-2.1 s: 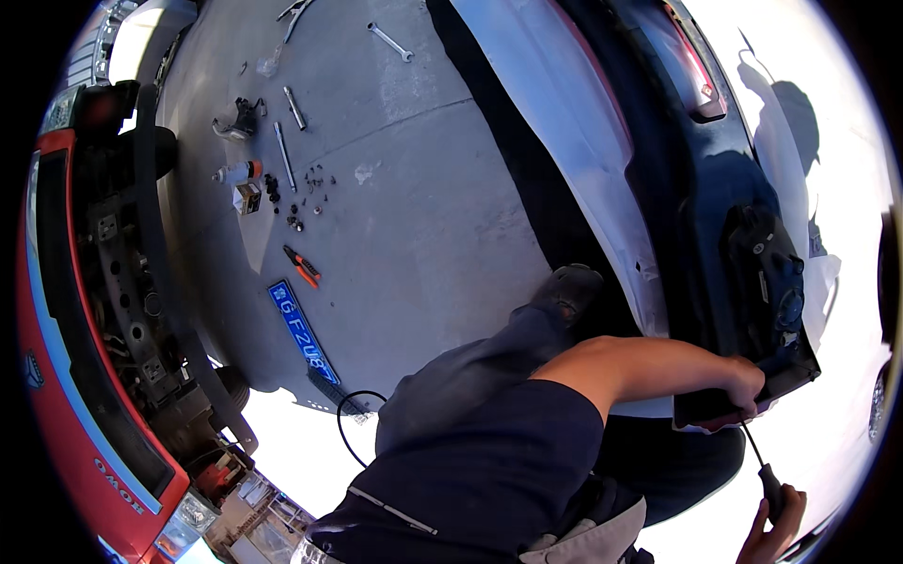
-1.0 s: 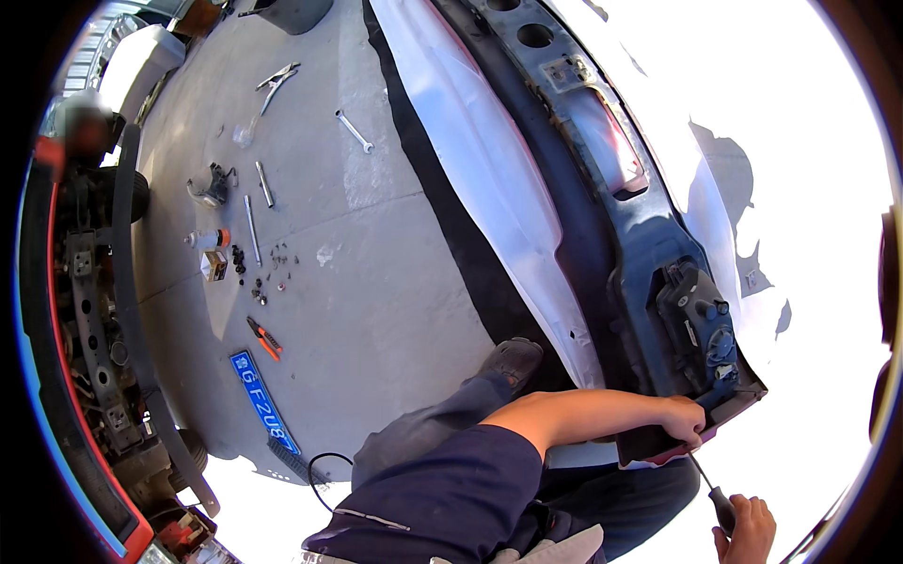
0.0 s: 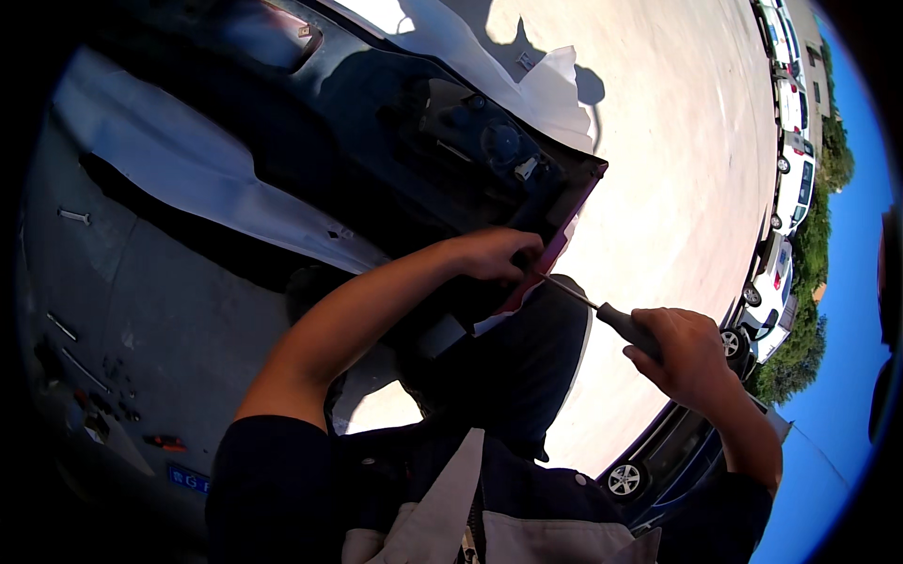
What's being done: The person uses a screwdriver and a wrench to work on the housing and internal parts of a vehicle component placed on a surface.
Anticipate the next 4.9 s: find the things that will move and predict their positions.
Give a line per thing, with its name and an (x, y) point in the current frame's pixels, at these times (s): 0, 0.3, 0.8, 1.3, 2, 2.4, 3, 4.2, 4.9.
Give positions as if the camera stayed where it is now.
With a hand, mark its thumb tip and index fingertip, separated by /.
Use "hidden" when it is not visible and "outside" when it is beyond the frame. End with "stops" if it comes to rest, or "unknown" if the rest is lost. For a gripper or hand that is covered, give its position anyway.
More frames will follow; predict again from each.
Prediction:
black-handled screwdriver: (601, 310) (602, 309) (598, 308) (595, 315) (600, 307) (597, 314) (595, 318) (660, 215) (664, 203)
left hand: (519, 279)/(540, 258) (521, 279)/(537, 261) (519, 280)/(536, 264) (515, 282)/(531, 265) (517, 280)/(532, 263) (518, 280)/(533, 263) (516, 279)/(533, 262) (588, 159)/(588, 153) (581, 167)/(589, 154)
right hand: (628, 349)/(640, 321) (631, 355)/(636, 318) (618, 355)/(627, 312) (613, 364)/(619, 323) (622, 350)/(612, 314) (629, 347)/(616, 324) (625, 354)/(615, 333) (678, 242)/(685, 225) (684, 229)/(695, 218)

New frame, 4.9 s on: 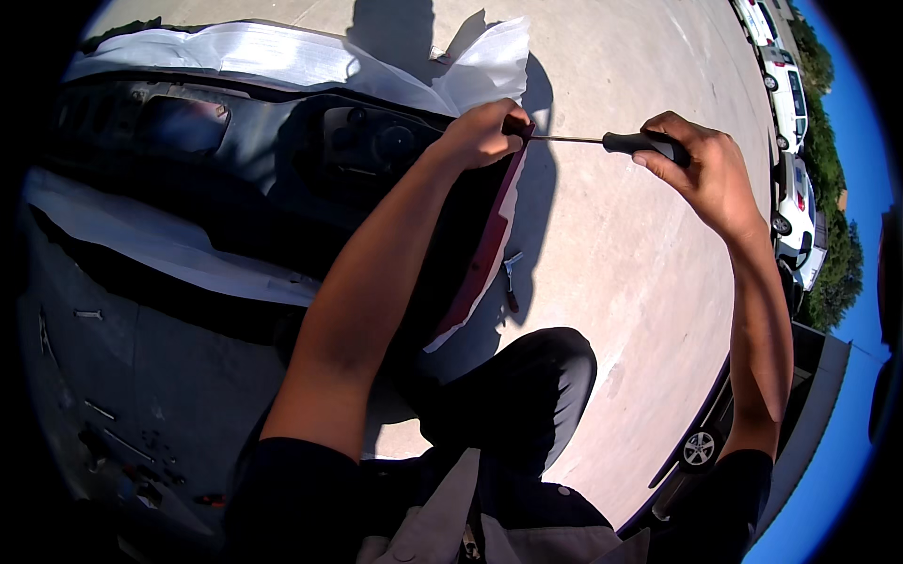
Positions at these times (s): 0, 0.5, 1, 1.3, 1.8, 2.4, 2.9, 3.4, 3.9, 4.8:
black-handled screwdriver: (608, 141) (611, 135) (623, 84) (335, 245) hidden hidden (65, 421) hidden hidden hidden
left hand: (515, 139)/(521, 121) (513, 121)/(521, 117) (447, 103)/(447, 92) (158, 311)/(156, 303) (183, 386)/(180, 376) outside/(312, 558) (125, 520)/(132, 511) unknown
right hand: (644, 163)/(655, 145) (635, 135)/(650, 138) (658, 94)/(667, 99) (372, 228)/(360, 206) (307, 284)/(310, 276) (352, 506)/(340, 474) unknown

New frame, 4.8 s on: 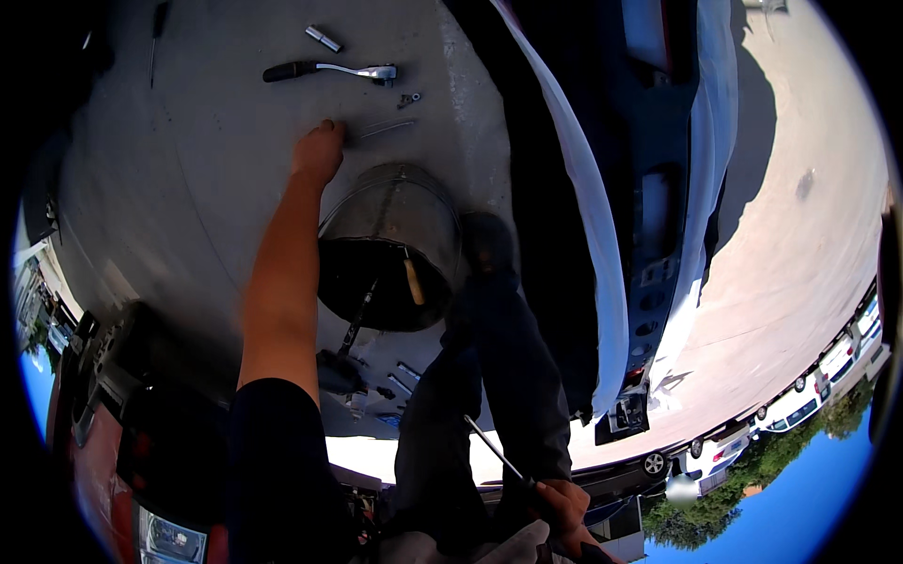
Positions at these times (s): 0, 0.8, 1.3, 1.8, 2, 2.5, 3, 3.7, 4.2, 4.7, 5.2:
black-handled screwdriver: (525, 479) (537, 486) (510, 485) (538, 489) (553, 484) (582, 475) (604, 460) (630, 448) (640, 449) (646, 447) (647, 448)
silver combination wrench: (381, 130) (474, 430) (553, 477) (592, 460) (597, 450) (623, 425) (630, 419) (632, 420) (635, 421) (636, 419) hidden
left hand: (332, 149)/(336, 138) (434, 418)/(425, 394) (591, 455)/(579, 452) (601, 456)/(597, 453) (602, 445)/(601, 441) (620, 426)/(621, 421) (629, 421)/(628, 416) (631, 423)/(633, 419) (636, 427)/(632, 422) stops
right hand: (519, 507)/(538, 487) (533, 502)/(537, 488) (505, 494)/(505, 486) (534, 496)/(534, 490) (549, 490)/(549, 485) (580, 483)/(579, 478) (604, 468)/(603, 462) (627, 456)/(629, 451) (636, 456)/(642, 452) (645, 456)/(646, 454) (644, 460)/(648, 452)

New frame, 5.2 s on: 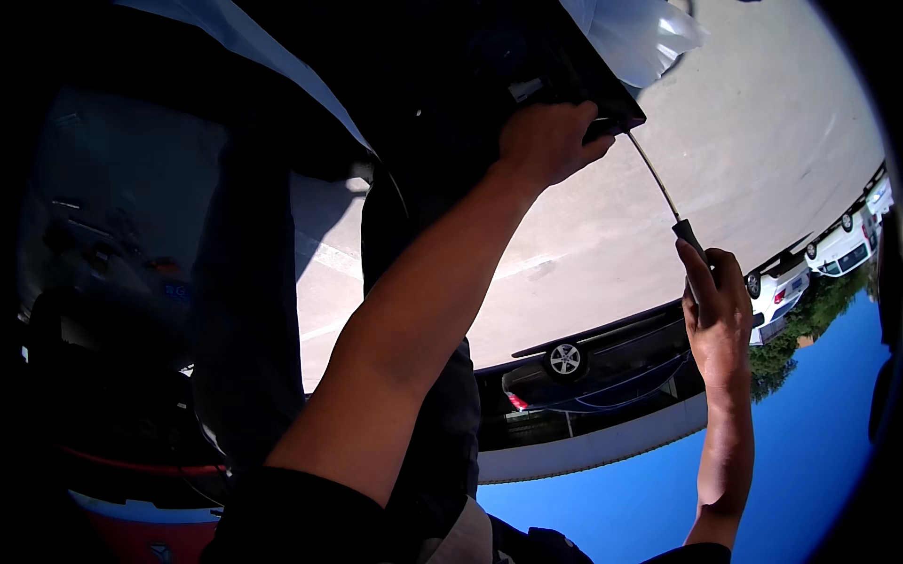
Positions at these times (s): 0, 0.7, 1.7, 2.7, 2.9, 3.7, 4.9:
black-handled screwdriver: (680, 223) (687, 221) (671, 214) (673, 212) (672, 210) (665, 217) (661, 219)
silver combination wrench: hidden hidden (640, 57) (626, 51) (631, 56) (632, 64) (615, 61)
left hand: (605, 144)/(581, 129) (605, 143)/(585, 131) (657, 35)/(641, 30) (625, 85)/(614, 78) (626, 91)/(616, 79) (629, 93)/(613, 89) (616, 108)/(602, 100)
right hand: (685, 284)/(692, 240) (713, 268)/(698, 231) (676, 259)/(683, 225) (683, 256)/(685, 222) (684, 257)/(686, 222) (679, 275)/(671, 246) (667, 266)/(662, 233)

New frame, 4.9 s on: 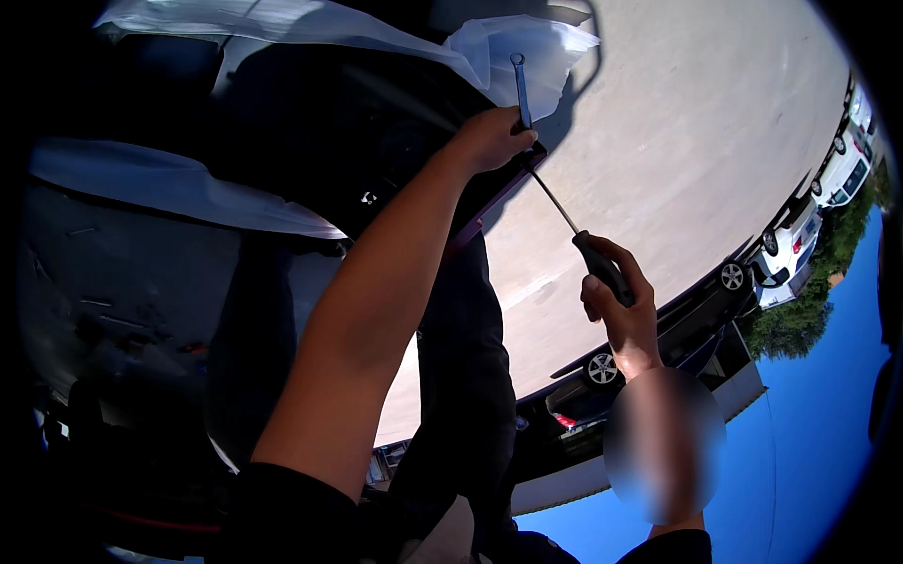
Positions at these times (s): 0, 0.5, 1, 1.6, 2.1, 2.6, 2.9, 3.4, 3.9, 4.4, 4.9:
black-handled screwdriver: (578, 235) (580, 245) (558, 274) (555, 285) (559, 278) (553, 281) (552, 280) (550, 303) (568, 273) (575, 255) (576, 260)
silver combination wrench: (522, 96) (500, 111) (490, 110) (477, 134) hidden hidden hidden hidden (524, 123) (510, 111) (521, 112)
left hand: (534, 140)/(523, 135) (518, 147)/(511, 148) (503, 139)/(499, 137) (463, 130)/(460, 123) (497, 148)/(481, 125) (496, 137)/(490, 124) (510, 140)/(500, 126) (501, 135)/(495, 129) (507, 146)/(512, 143) (504, 146)/(509, 136) (518, 145)/(515, 143)
right hand: (591, 277)/(587, 246) (592, 290)/(590, 272) (564, 327)/(567, 303) (564, 337)/(567, 311) (575, 327)/(575, 304) (569, 331)/(572, 307) (571, 332)/(573, 310) (568, 354)/(569, 337) (583, 338)/(584, 303) (597, 307)/(586, 278) (606, 297)/(592, 276)

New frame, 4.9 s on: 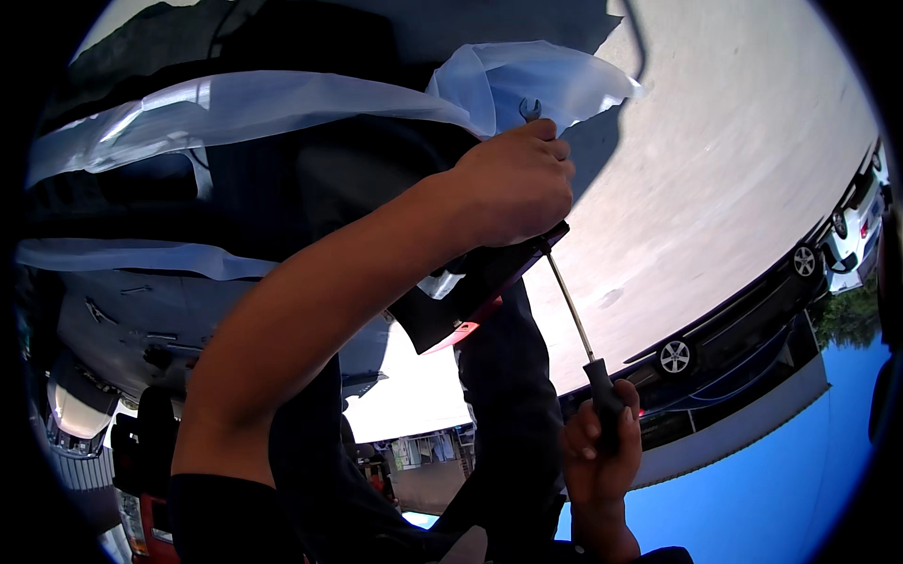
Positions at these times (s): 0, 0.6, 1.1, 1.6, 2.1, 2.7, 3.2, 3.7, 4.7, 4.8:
black-handled screwdriver: (593, 361) (607, 356) (604, 359) (611, 344) (625, 322) (650, 310) (700, 297) (705, 293) (694, 313) (690, 315)
silver combination wrench: (538, 158) (552, 153) (551, 130) (560, 96) (567, 65) (539, 185) (473, 286) (527, 262) (523, 258) (517, 261)
left hand: (535, 206)/(533, 202) (540, 204)/(534, 208) (541, 198)/(541, 200) (546, 188)/(552, 181) (556, 147)/(565, 134) (530, 212)/(528, 188) (483, 286)/(467, 282) (521, 274)/(522, 269) (513, 273)/(513, 263) (509, 276)/(509, 258)
right hand: (614, 414)/(610, 379) (612, 417)/(624, 368) (621, 414)/(625, 372) (645, 391)/(628, 348) (661, 360)/(643, 316) (688, 353)/(674, 304) (735, 343)/(722, 288) (743, 341)/(728, 287) (712, 364)/(696, 325) (709, 364)/(690, 327)

